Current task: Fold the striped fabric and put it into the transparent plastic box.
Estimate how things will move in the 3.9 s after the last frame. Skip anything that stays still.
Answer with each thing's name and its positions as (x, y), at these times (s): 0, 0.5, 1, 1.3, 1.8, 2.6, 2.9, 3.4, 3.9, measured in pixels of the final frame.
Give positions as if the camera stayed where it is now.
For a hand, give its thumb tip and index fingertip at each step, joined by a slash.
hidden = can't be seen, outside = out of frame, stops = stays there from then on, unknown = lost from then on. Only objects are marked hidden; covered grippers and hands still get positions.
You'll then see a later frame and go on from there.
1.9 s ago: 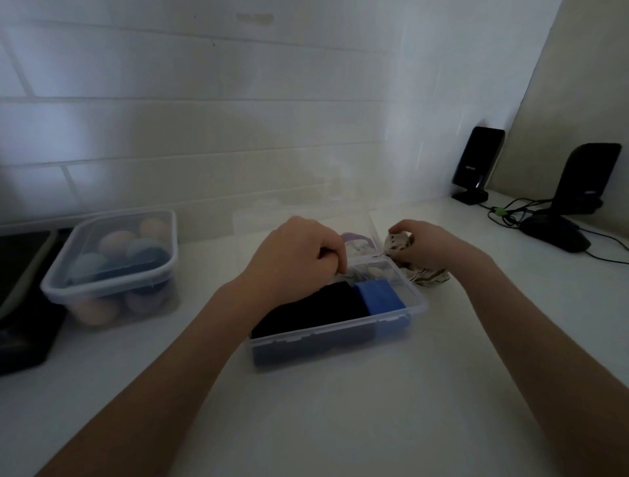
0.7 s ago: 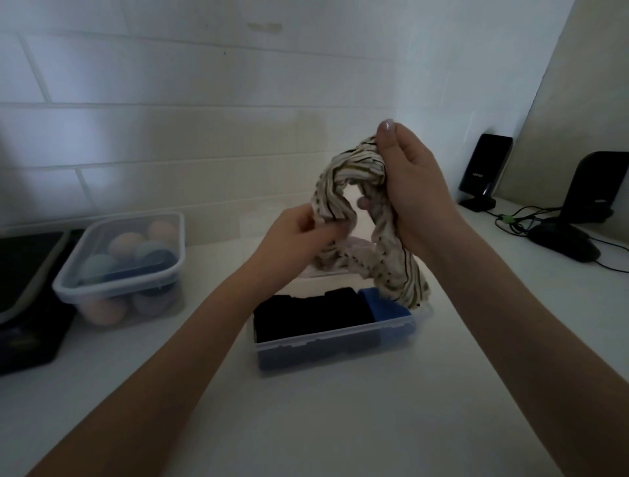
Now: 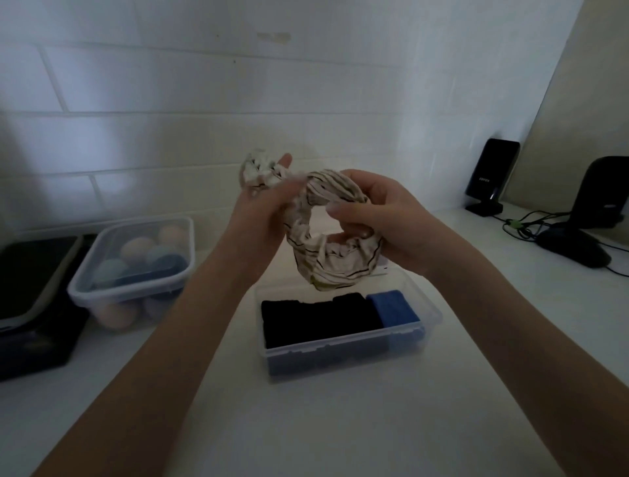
striped fabric scrunchie: (319, 226) (334, 226) (317, 231) (334, 227) (335, 217) (316, 304) (328, 305) (315, 324) (319, 330)
left hand: (301, 178)/(295, 158) (362, 238)/(357, 200) (317, 203)/(306, 216) (336, 227)/(337, 221) (301, 229)/(300, 192) (282, 302)/(309, 280) (304, 301)/(292, 299) (293, 320)/(304, 296) (289, 308)/(302, 291)
right hand: (325, 213)/(316, 198) (328, 216)/(312, 174) (334, 216)/(316, 215) (339, 200)/(338, 203) (362, 226)/(365, 198) (333, 316)/(318, 291) (333, 318)/(304, 277) (337, 335)/(311, 304) (324, 323)/(306, 303)

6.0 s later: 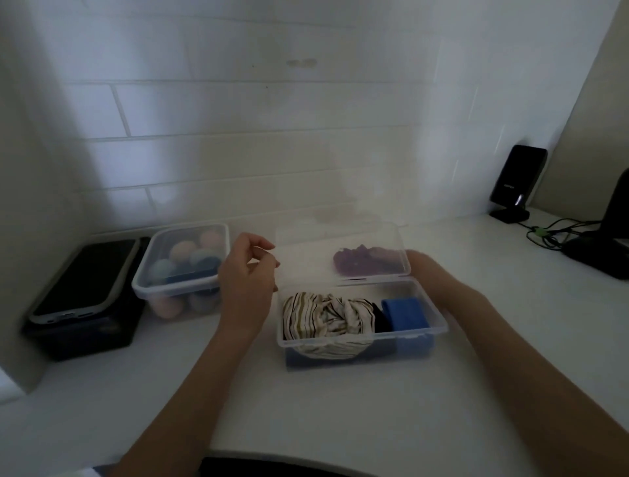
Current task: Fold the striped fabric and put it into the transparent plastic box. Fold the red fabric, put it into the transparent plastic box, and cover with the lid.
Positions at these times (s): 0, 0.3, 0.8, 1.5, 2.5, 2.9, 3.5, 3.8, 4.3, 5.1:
red fabric scrunchie: (365, 261) (370, 255) (400, 209) (349, 232) (334, 219) (332, 235) (392, 310) (401, 319) (405, 323) (407, 327)
left hand: (269, 258)/(274, 251) (287, 269)/(287, 254) (288, 273)/(295, 257) (342, 220)/(344, 221) (333, 236)/(342, 213) (338, 249)/(356, 219) (379, 304)/(397, 284) (393, 326)/(405, 303) (411, 327)/(376, 319) (408, 344)/(384, 307)
right hand: (389, 272)/(385, 269) (384, 258)/(383, 260) (413, 201)/(409, 200) (356, 201)/(342, 199) (337, 215)/(338, 197) (336, 229)/(326, 209) (401, 295)/(386, 284) (408, 319)/(388, 296) (405, 346)/(394, 306) (412, 333)/(400, 300)

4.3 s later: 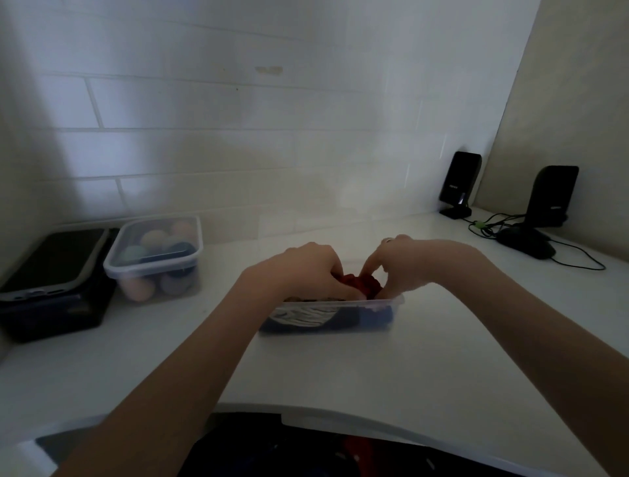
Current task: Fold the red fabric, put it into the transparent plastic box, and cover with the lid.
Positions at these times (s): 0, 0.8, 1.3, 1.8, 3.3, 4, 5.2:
red fabric scrunchie: (361, 286) (363, 292) (357, 291) (362, 284) (365, 294) (374, 296) (363, 283)
left hand: (366, 291)/(338, 291) (365, 308)/(345, 282) (366, 312)/(347, 282) (277, 228)/(284, 215) (365, 318)/(351, 283) (362, 296)/(352, 293) (264, 238)/(257, 231)
right hand: (362, 309)/(353, 279) (366, 295)/(358, 273) (371, 310)/(363, 267) (389, 287)/(361, 260) (367, 315)/(353, 289) (376, 288)/(363, 295) (371, 252)/(379, 251)

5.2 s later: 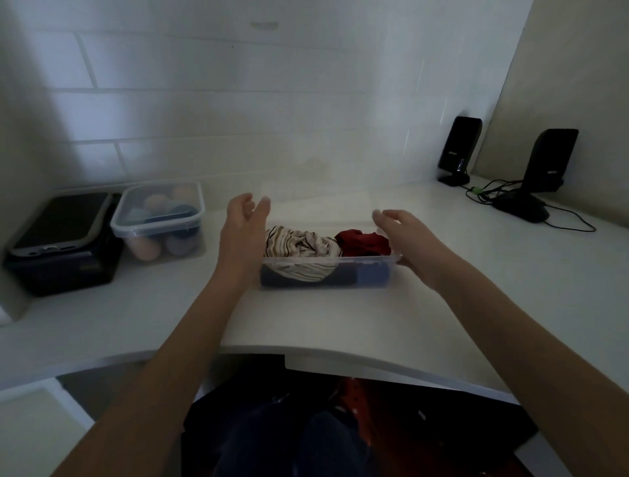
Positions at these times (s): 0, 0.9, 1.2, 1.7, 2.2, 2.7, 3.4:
striped fabric scrunchie: (302, 250) (302, 250) (302, 250) (314, 250) (303, 236) (257, 205) (250, 198)
red fabric scrunchie: (363, 244) (363, 244) (363, 244) (347, 238) (322, 218) (275, 193) hidden
transparent plastic box with hinged lid: (326, 257) (327, 253) (327, 254) (323, 254) (304, 233) (256, 204) (251, 194)
left hand: (265, 198)/(258, 193) (268, 211)/(279, 230) (280, 242)/(284, 218) (306, 261)/(303, 233) (280, 251)/(292, 227) (270, 222)/(248, 212) (253, 217)/(239, 205)
right hand: (369, 212)/(377, 213) (374, 216)/(372, 221) (372, 228)/(371, 213) (355, 243)/(346, 227) (341, 242)/(321, 224) (285, 214)/(271, 196) (282, 203)/(269, 186)

